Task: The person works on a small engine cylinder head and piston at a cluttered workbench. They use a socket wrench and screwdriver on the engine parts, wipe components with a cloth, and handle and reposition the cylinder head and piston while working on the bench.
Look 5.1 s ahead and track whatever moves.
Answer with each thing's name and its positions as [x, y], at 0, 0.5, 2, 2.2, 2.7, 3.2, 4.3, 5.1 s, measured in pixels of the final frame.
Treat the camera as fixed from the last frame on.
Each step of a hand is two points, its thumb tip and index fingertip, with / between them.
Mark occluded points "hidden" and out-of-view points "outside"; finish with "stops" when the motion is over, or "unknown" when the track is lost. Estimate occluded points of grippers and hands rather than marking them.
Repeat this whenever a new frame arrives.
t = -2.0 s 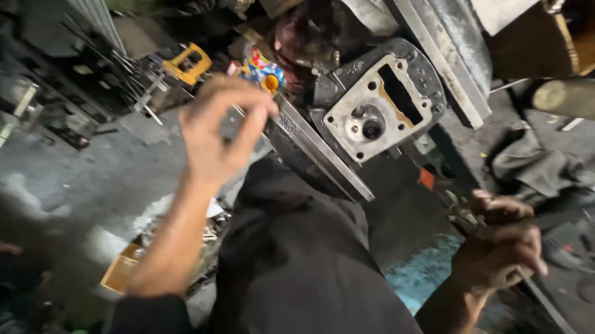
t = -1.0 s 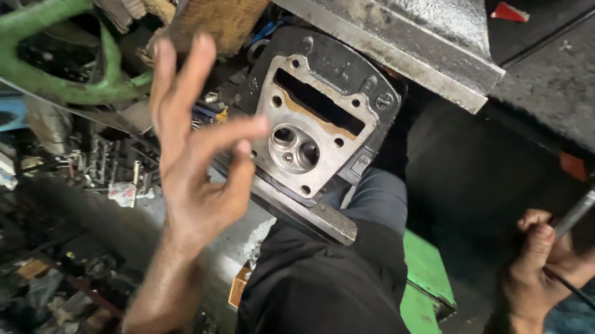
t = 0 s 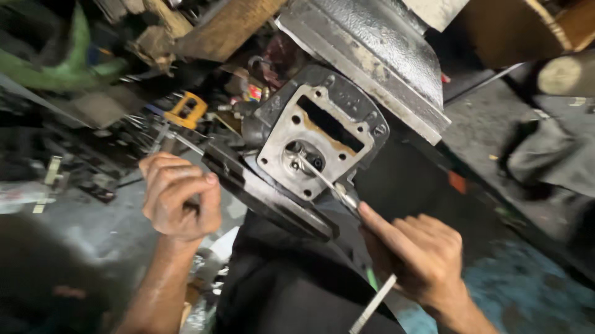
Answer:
steel T-handle valve seat tool: [349, 200] [341, 193] [307, 186] [346, 187] [352, 189] [303, 184] [304, 190] [334, 183]
left hand: [214, 171]/[207, 181] [253, 241]/[240, 222] [243, 257]/[264, 237] [228, 281]/[234, 204] [537, 154]/[585, 79] [261, 251]/[269, 249] [335, 224]/[301, 209] [564, 147]/[535, 105]
right hand: [373, 231]/[370, 208] [379, 237]/[345, 179] [333, 219]/[326, 172] [353, 227]/[364, 174] [359, 194]/[343, 179] [325, 215]/[309, 161] [360, 222]/[385, 130] [314, 215]/[337, 182]

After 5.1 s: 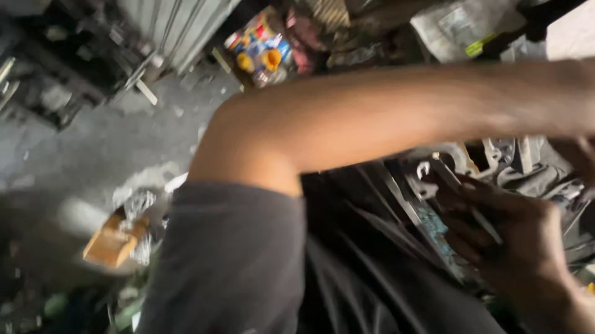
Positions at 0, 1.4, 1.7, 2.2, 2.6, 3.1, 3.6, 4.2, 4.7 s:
steel T-handle valve seat tool: [460, 190] [460, 194] [476, 207] [514, 255] [467, 202] [466, 197] [470, 225] [448, 198] [389, 231]
grey cloth rag: [530, 181] [530, 181] [530, 181] [530, 181] [530, 181] [530, 181] [530, 181] [506, 166] [408, 220]
silver cutter head: hidden hidden hidden hidden [484, 194] [481, 182] [474, 186] [465, 191] hidden
right hand: [454, 216]/[444, 184] [469, 177]/[455, 192] [530, 240]/[505, 228] [491, 247]/[532, 238] [449, 211]/[476, 211] [459, 209]/[477, 199] [467, 233]/[467, 199] [510, 180]/[541, 168] [424, 240]/[429, 209]

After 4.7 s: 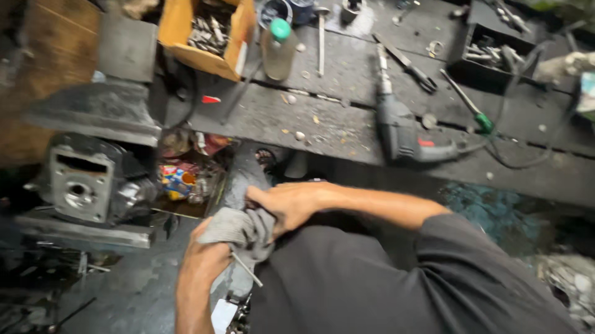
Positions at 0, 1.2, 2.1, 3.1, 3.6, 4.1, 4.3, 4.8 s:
steel T-handle valve seat tool: [237, 252] [285, 187] [344, 150] [313, 169] [291, 193] [290, 181] [295, 176] [246, 153]
grey cloth rag: [242, 230] [322, 135] [354, 142] [352, 163] [363, 84] [426, 64] [366, 107] [335, 135]
silver cutter head: hidden hidden hidden hidden [304, 178] [306, 164] [310, 161] hidden
left hand: [240, 248]/[242, 230] [266, 172]/[278, 185] [350, 134]/[344, 130] [303, 166]/[309, 177] [269, 202]/[288, 203] [268, 190]/[284, 191] [274, 183]/[286, 186] [258, 156]/[259, 161]
right hand: [275, 236]/[253, 206] [334, 165]/[315, 136] [349, 151]/[351, 138] [331, 154]/[316, 146] [421, 38]/[406, 31] [441, 65]/[448, 57] [378, 102]/[372, 104] [330, 157]/[325, 158]

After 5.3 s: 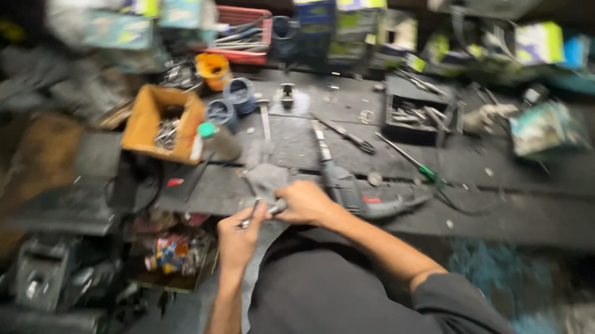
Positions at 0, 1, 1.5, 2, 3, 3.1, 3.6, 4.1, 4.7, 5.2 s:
steel T-handle valve seat tool: [267, 212] [279, 238] [278, 278] [264, 260] [300, 246] [308, 254] [372, 328] [331, 273] outside [292, 287]
grey cloth rag: [268, 184] [304, 214] [283, 212] [264, 211] [293, 215] [298, 228] [378, 318] [315, 244] [389, 313] [323, 271]
left hand: [262, 206]/[266, 211] [250, 233]/[253, 226] [261, 324]/[251, 318] [244, 277]/[249, 272] [280, 257]/[285, 254] [285, 265]/[292, 263] outside [319, 284]/[318, 280] outside [275, 295]/[279, 299]
right hand: [278, 216]/[284, 203] [294, 228]/[297, 214] [288, 269]/[296, 259] [277, 250]/[282, 238] [313, 240]/[314, 232] [318, 248]/[318, 240] [381, 325]/[384, 313] [340, 263]/[335, 254] outside/[374, 325] [305, 279]/[301, 272]

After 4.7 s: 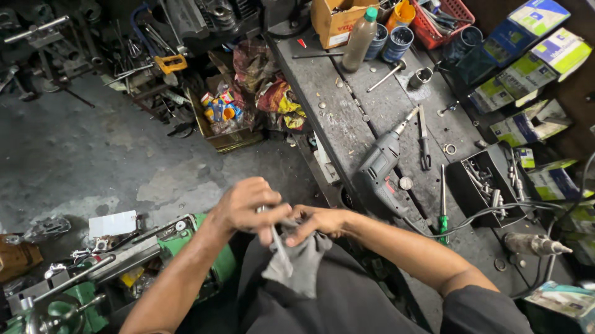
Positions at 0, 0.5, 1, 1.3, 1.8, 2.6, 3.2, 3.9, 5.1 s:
steel T-handle valve seat tool: [279, 232] [272, 171] [263, 194] [272, 202] [274, 171] [232, 128] [253, 114] [312, 97] [307, 100]
grey cloth rag: [297, 260] [288, 208] [293, 190] [317, 112] [353, 95] stops
silver cutter head: hidden hidden hidden hidden hidden [252, 137] [271, 123] [326, 115] [475, 117]
left hand: [279, 238]/[285, 207] [262, 158]/[259, 166] [265, 194]/[260, 196] [264, 195]/[267, 209] [265, 156]/[267, 165] [224, 94]/[234, 117] [247, 79]/[253, 104] [321, 59]/[317, 82] [304, 79]/[307, 99]
right hand: [293, 236]/[292, 228] [283, 178]/[287, 172] [295, 186]/[285, 176] [379, 111]/[379, 101] [296, 160]/[291, 182] [250, 144]/[256, 141] [268, 133]/[273, 129] [317, 129]/[330, 114] [460, 120]/[476, 118]

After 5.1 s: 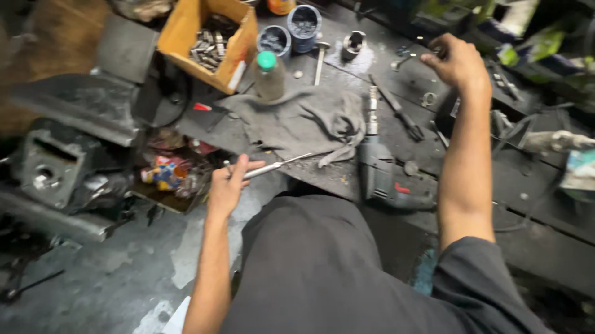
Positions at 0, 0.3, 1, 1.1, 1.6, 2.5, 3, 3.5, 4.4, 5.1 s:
steel T-handle valve seat tool: [263, 170] [257, 179] [265, 171] [268, 171] [256, 194] [256, 235] [245, 259] [239, 281] [196, 229] [118, 219]
blue cutter head: [403, 51] [403, 52] [382, 97] [343, 124] [284, 182] [279, 235] [267, 258] [256, 282] [207, 225] [117, 202]
left hand: [243, 157]/[259, 163] [236, 168]/[253, 172] [269, 180]/[267, 162] [275, 178]/[270, 161] [251, 197]/[254, 184] [204, 241]/[250, 231] [195, 261]/[241, 249] [190, 286]/[235, 272] [138, 234]/[189, 225] [47, 240]/[109, 219]
right hand: [419, 60]/[433, 44] [398, 58]/[403, 39] [387, 103]/[384, 86] [353, 130]/[348, 109] [297, 179]/[286, 167] [300, 189]/[311, 233] [280, 218]/[291, 259] [271, 240]/[284, 280] [228, 188]/[247, 222] [142, 157]/[167, 192]

